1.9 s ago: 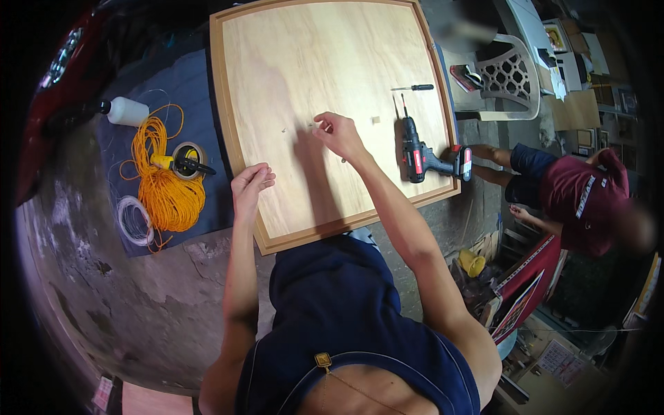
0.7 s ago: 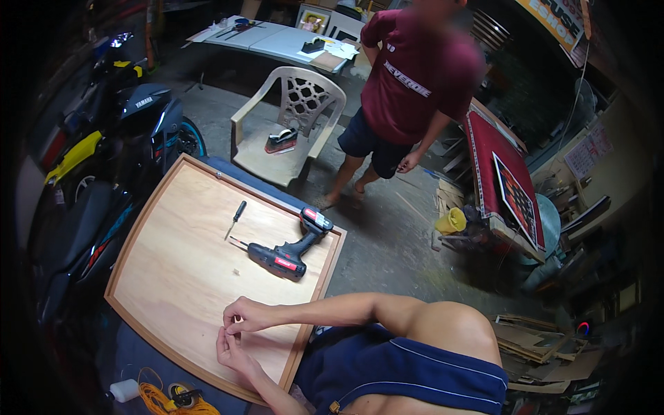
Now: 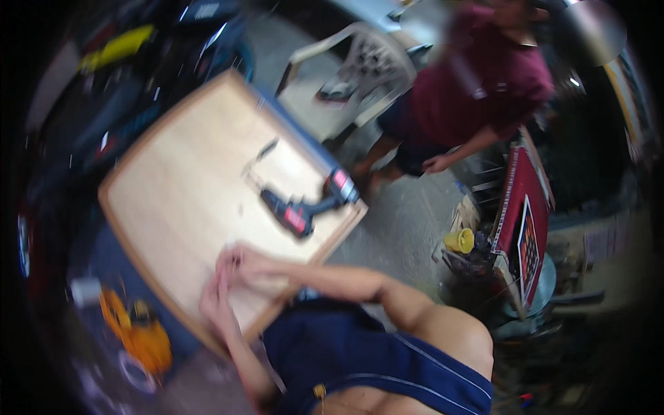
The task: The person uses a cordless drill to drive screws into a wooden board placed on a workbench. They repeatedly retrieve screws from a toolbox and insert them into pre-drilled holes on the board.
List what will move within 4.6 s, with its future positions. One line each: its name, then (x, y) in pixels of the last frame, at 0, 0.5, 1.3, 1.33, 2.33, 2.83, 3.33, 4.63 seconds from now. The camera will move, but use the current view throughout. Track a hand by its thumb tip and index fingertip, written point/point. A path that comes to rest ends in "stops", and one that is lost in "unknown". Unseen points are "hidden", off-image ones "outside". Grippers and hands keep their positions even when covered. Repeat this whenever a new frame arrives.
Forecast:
black and red cordless drill: (295, 216) (298, 214) (280, 218) (274, 218) (137, 208) (130, 211) (116, 205) (96, 208)
small metal hanger bracket: (195, 278) (160, 288) (126, 246) (126, 246) (127, 241) (125, 246) (126, 244) (130, 238)
left hand: (221, 278)/(218, 273) (159, 290)/(158, 288) (126, 246)/(126, 244) (126, 246)/(126, 243) (125, 242)/(125, 241) (125, 241)/(125, 239) (126, 240)/(124, 238) (131, 232)/(126, 237)
right hand: (224, 281)/(218, 274) (325, 211)/(305, 192) (290, 232)/(282, 206) (283, 231)/(275, 206) (143, 227)/(147, 220) (138, 226)/(139, 220) (127, 213)/(121, 207) (105, 204)/(103, 202)

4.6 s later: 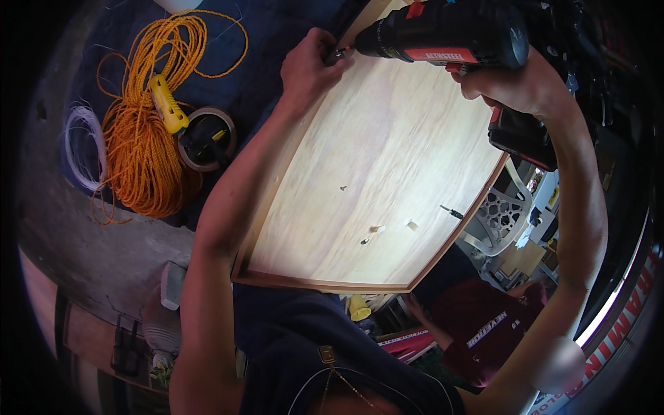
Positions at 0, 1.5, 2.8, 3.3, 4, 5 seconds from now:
black and red cordless drill: (446, 41) (444, 30) (437, 45) (496, 221) (413, 274) (425, 279)
small metal hanger bracket: (334, 56) (328, 54) (327, 58) (354, 61) (354, 61) hidden
left hand: (347, 60)/(331, 43) (346, 58)/(329, 50) (343, 58)/(328, 51) (343, 53)/(344, 38) (333, 181)/(339, 175) (318, 257)/(317, 249)
right hand: (470, 92)/(460, 68) (477, 79)/(443, 41) (464, 74)/(437, 40) (478, 208)/(499, 179) (401, 266)/(418, 257) (361, 235)/(359, 227)

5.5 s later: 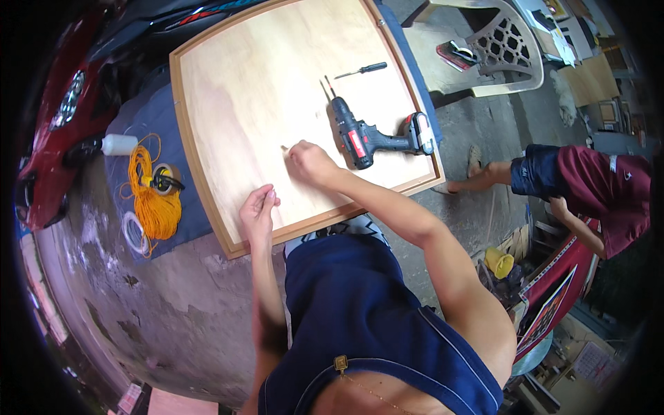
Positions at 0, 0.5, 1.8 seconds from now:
small metal hanger bracket: hidden (309, 167) (345, 179)
small screw: hidden (297, 170) (344, 184)
left hand: (272, 193)/(270, 187) (293, 177)/(287, 159) (339, 187)/(329, 174)
right hand: (295, 161)/(292, 155) (316, 164)/(307, 159) (354, 186)/(352, 175)

